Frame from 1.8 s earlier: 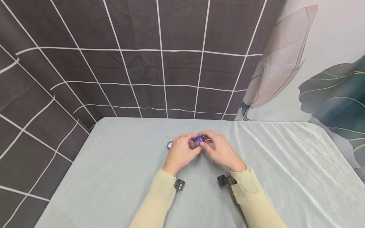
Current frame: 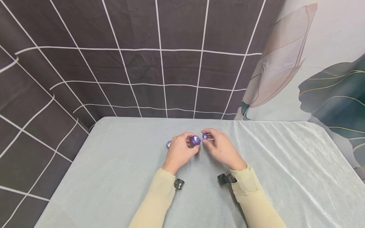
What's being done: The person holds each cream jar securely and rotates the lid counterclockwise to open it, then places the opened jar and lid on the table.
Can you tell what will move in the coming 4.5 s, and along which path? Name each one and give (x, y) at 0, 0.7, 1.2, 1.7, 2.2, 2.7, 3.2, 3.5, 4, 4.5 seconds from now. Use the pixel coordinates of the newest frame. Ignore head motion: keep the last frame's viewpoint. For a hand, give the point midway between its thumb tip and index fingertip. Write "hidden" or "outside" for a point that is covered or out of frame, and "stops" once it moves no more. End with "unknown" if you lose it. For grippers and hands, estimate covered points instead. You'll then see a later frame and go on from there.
purple jar lid with white liner: (205, 136) (205, 140) (204, 144) stops
left hand: (199, 141) (199, 141) (198, 143) (198, 145) (196, 146) (195, 145) (194, 144) (194, 144) (198, 142) (208, 139)
right hand: (205, 137) (206, 140) (204, 143) (204, 145) (206, 146) (207, 146) (207, 144) (210, 140) (218, 133) (224, 133)

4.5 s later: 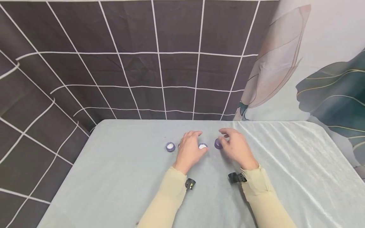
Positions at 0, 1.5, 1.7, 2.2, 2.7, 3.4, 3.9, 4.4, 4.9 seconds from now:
left hand: (207, 140) (222, 144) (222, 145) (222, 145) (221, 141) stops

